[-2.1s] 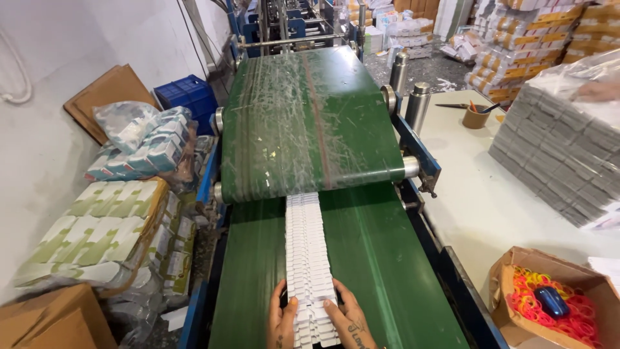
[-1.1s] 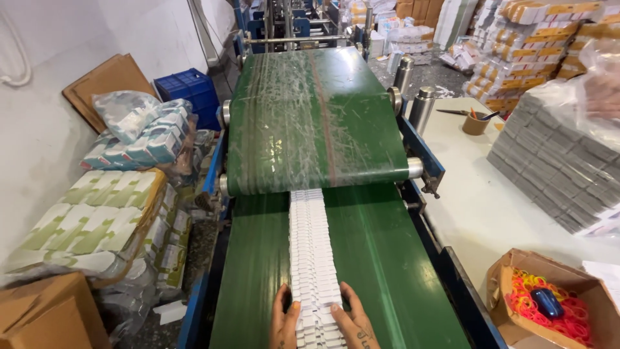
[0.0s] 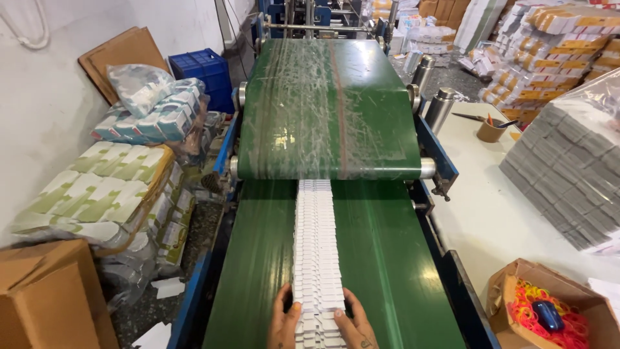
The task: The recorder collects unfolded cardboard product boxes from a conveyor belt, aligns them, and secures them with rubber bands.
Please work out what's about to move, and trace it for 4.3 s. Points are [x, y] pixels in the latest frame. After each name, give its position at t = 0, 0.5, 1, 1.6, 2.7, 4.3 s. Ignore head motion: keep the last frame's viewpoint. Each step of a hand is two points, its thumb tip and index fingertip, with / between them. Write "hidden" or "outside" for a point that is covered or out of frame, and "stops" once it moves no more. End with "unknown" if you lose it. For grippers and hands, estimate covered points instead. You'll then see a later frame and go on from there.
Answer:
stack of flat white cartons: [318, 281] [314, 286] [321, 291] [320, 263] [320, 283] [326, 287]
left hand: [297, 304]/[290, 285] [294, 311]/[289, 289] [298, 314]/[292, 296] [299, 240]/[302, 230] [306, 272]/[299, 260] [320, 324]/[322, 250]
right hand: [338, 311]/[342, 291] [336, 317]/[340, 297] [343, 323]/[347, 302] [336, 236]/[314, 239] [335, 287]/[340, 265] [361, 270]/[360, 241]

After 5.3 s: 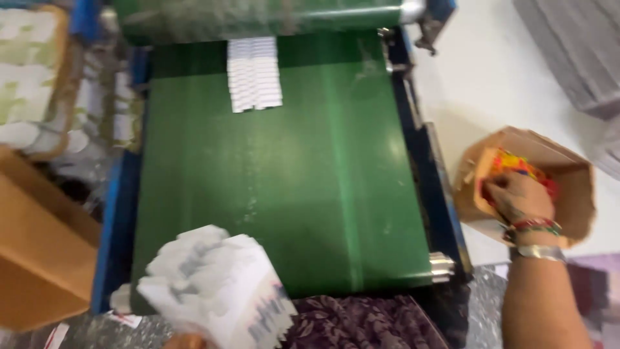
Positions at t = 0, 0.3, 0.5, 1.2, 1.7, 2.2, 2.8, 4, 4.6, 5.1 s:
stack of flat white cartons: [245, 281] [242, 292] [272, 281] [200, 306] [195, 268] [160, 243] [250, 240] [258, 260] [385, 276] hidden
red rubber band: hidden hidden [446, 195] [317, 231] [257, 275] hidden hidden hidden hidden hidden
right hand: [488, 185]/[490, 182] [505, 181]/[509, 179] [455, 197]/[453, 198] [356, 212]/[351, 213] outside/[237, 310] [266, 323]/[278, 261] [335, 271]/[348, 175] [291, 314]/[308, 197] [400, 318]/[400, 259] unknown

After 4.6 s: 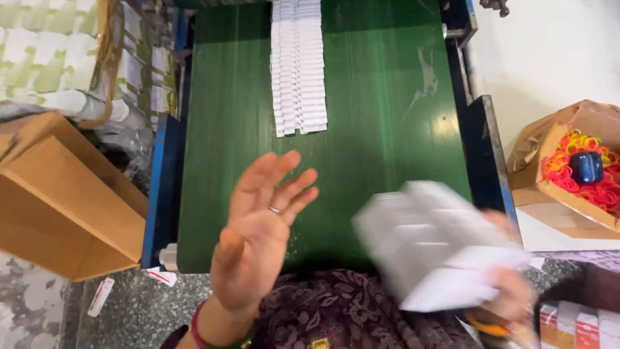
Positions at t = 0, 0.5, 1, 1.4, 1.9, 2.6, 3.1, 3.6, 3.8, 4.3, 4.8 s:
stack of flat white cartons: [298, 70] [298, 70] [298, 70] [298, 70] [298, 70] [298, 70] [298, 70] [298, 70] [306, 106] [306, 87] [306, 84]
left hand: [226, 234]/[274, 156] [238, 232]/[236, 214] [280, 243]/[276, 227] [291, 244]/[286, 227] [300, 236]/[297, 219] [326, 246]/[321, 244] [324, 243]/[313, 218] [282, 166]/[276, 151] [295, 143]/[296, 135] [302, 113]/[308, 93] [305, 98]/[314, 82]

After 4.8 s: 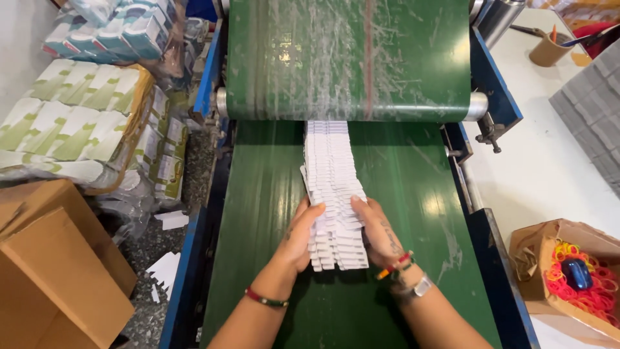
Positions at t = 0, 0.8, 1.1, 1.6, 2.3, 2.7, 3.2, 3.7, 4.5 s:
stack of flat white cartons: [333, 204] [326, 179] [329, 181] [329, 181] [328, 184] [325, 186] [326, 187] [326, 191] [326, 116]
left hand: [321, 204]/[326, 187] [315, 184]/[301, 163] [314, 185]/[300, 165] [314, 186]/[300, 165] [314, 190]/[299, 168] [312, 191]/[299, 170] [313, 195]/[300, 174] [315, 199]/[301, 176] [302, 102]/[313, 107]
right hand: [354, 197]/[340, 197] [344, 178]/[341, 165] [343, 180]/[342, 167] [344, 180]/[343, 168] [344, 184]/[343, 171] [342, 185]/[342, 172] [344, 189]/[344, 175] [346, 193]/[344, 178] [345, 100]/[328, 108]

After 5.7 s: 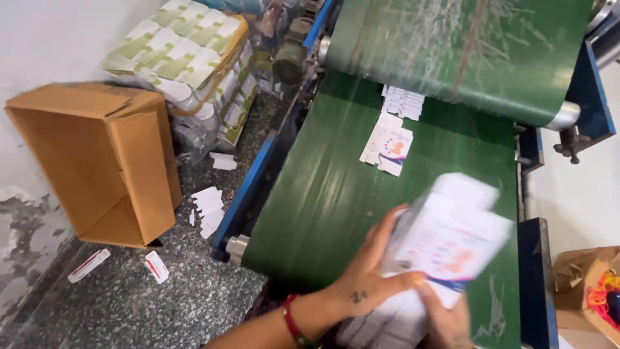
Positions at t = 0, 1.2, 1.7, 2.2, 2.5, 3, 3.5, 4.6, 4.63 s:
stack of flat white cartons: [436, 262] [393, 237] [385, 254] [437, 237] [432, 238] [424, 244] [418, 223] [430, 240] [430, 241]
red rubber band: hidden hidden hidden [468, 210] [463, 215] [453, 223] [453, 203] hidden hidden
loose printed flat cartons: [387, 144] [387, 144] [394, 168] [441, 209] hidden hidden hidden hidden hidden
small bunch of flat white cartons: [403, 102] [403, 102] [403, 102] [403, 102] [403, 102] [402, 117] [484, 177] hidden hidden
left hand: [413, 273]/[391, 208] [372, 261]/[401, 193] [372, 184]/[344, 159] [402, 215]/[418, 207] [366, 134]/[365, 144] [382, 106]/[377, 112] [397, 185]/[407, 179] [408, 276]/[421, 198] [406, 277]/[418, 200]
right hand: [426, 289]/[437, 261] [415, 250]/[449, 195] [381, 283]/[383, 230] [425, 265]/[446, 208] [428, 268]/[441, 206] [424, 273]/[433, 210] [419, 257]/[428, 195] [491, 234]/[463, 199] [488, 232]/[462, 197]

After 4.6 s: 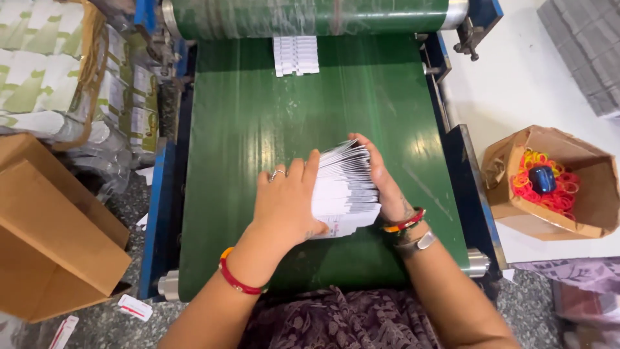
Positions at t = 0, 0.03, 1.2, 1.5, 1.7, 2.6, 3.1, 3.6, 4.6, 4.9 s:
stack of flat white cartons: [334, 191] [334, 193] [307, 251] [308, 249] [293, 231] [308, 199] [303, 202] [294, 211] outside outside
left hand: [326, 235]/[312, 152] [324, 237]/[310, 155] [259, 262]/[303, 240] [293, 296]/[282, 218] [292, 278]/[264, 204] [298, 233]/[258, 161] [246, 208]/[232, 165] [158, 217]/[176, 162] [190, 211]/[194, 200] [215, 216]/[215, 200]
right hand: [379, 167]/[356, 135] [376, 166]/[353, 135] [365, 206]/[349, 207] [437, 198]/[390, 181] [388, 348]/[338, 248] [378, 243]/[385, 210] [386, 171]/[371, 148] [378, 204]/[391, 114] outside outside

